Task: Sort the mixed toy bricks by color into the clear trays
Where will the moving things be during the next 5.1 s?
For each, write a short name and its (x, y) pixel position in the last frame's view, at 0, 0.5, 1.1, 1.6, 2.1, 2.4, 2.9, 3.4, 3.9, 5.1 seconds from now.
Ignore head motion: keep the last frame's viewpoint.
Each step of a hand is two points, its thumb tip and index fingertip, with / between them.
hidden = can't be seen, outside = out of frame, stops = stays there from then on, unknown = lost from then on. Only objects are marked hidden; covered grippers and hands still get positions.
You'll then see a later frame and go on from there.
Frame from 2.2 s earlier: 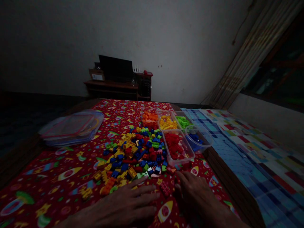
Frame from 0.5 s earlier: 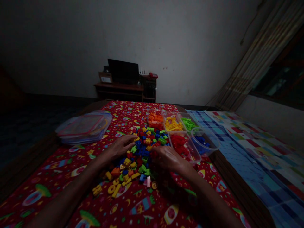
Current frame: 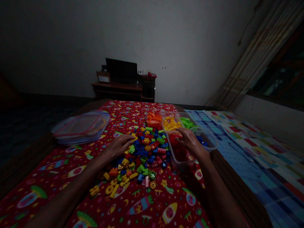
left hand: (134, 141)/(136, 140) (136, 141)/(138, 141) (138, 149)/(142, 145) (132, 145)/(137, 141) (141, 145)/(146, 140) (141, 145)/(142, 141) (133, 141)/(135, 138) (131, 138)/(133, 135) stops

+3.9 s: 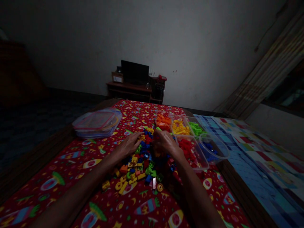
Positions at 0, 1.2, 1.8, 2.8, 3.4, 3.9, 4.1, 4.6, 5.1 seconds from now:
pile of mixed toy bricks: (142, 160) (142, 160) (142, 160) (142, 160) (142, 160) (142, 160) (142, 160) (141, 158) (148, 159)
left hand: (140, 140)/(144, 134) (141, 140)/(145, 135) (140, 140)/(145, 139) (135, 137)/(139, 138) (127, 148)/(133, 145) (133, 149)/(139, 147) (136, 147)/(140, 146) (122, 177)/(125, 151) (145, 167)/(144, 146)
right hand: (155, 142)/(154, 139) (168, 132)/(164, 129) (157, 134)/(158, 138) (157, 143)/(156, 145) (164, 139)/(162, 141) (183, 139)/(179, 138) (182, 142)/(178, 142) (147, 168)/(146, 163) (160, 152)/(158, 153)

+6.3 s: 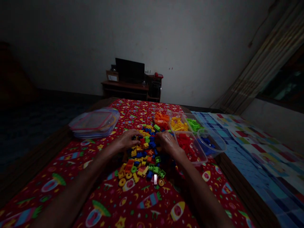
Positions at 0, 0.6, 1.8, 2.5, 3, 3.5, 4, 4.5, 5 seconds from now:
left hand: (140, 141)/(142, 137) (143, 141)/(141, 138) (148, 136)/(146, 133) (150, 139)/(148, 134) (134, 139)/(137, 132) (134, 146)/(138, 137) (139, 144)/(141, 135) (149, 145)/(151, 133) (150, 143)/(151, 133)
right hand: (161, 141)/(158, 141) (159, 137)/(162, 139) (189, 131)/(186, 126) (184, 135)/(182, 137) (153, 151)/(147, 147) (162, 144)/(162, 148) (162, 145)/(161, 148) (156, 145)/(151, 142) (153, 146)/(152, 144)

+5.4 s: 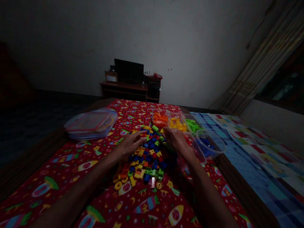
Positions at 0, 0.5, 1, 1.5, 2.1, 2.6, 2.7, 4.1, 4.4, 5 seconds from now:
left hand: (146, 139)/(147, 132) (133, 148)/(138, 147) (126, 150)/(132, 149) (137, 148)/(141, 146) (142, 155)/(143, 152) (142, 152)/(144, 147) (142, 151)/(144, 144) (132, 149)/(131, 150) (133, 147)/(136, 144) (140, 150)/(141, 148)
right hand: (163, 134)/(163, 133) (159, 135)/(158, 137) (144, 154)/(141, 155) (151, 146)/(145, 145) (179, 122)/(177, 118) (153, 147)/(148, 146) (146, 153)/(141, 150) (170, 127)/(170, 126) unknown

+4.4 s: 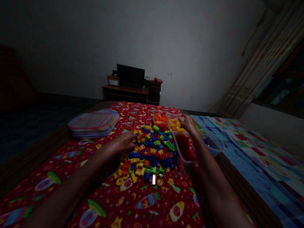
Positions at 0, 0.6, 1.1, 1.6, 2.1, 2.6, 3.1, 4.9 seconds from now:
left hand: (134, 145)/(137, 143) (141, 148)/(142, 146) (142, 146)/(146, 141) (140, 144)/(143, 143) (139, 141)/(142, 142) (138, 141)/(142, 142) (136, 138)/(140, 139) (142, 141)/(143, 133)

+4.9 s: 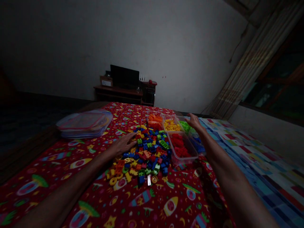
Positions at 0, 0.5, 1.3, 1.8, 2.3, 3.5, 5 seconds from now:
left hand: (136, 141)/(137, 133) (136, 141)/(138, 133) (135, 150)/(133, 147) (138, 144)/(137, 141) (139, 147)/(139, 146) unknown
right hand: (187, 119)/(187, 116) (147, 140)/(144, 135) (162, 143)/(161, 143) (156, 141)/(156, 139) (179, 122)/(180, 123) (148, 149)/(145, 145) (172, 130)/(172, 132)

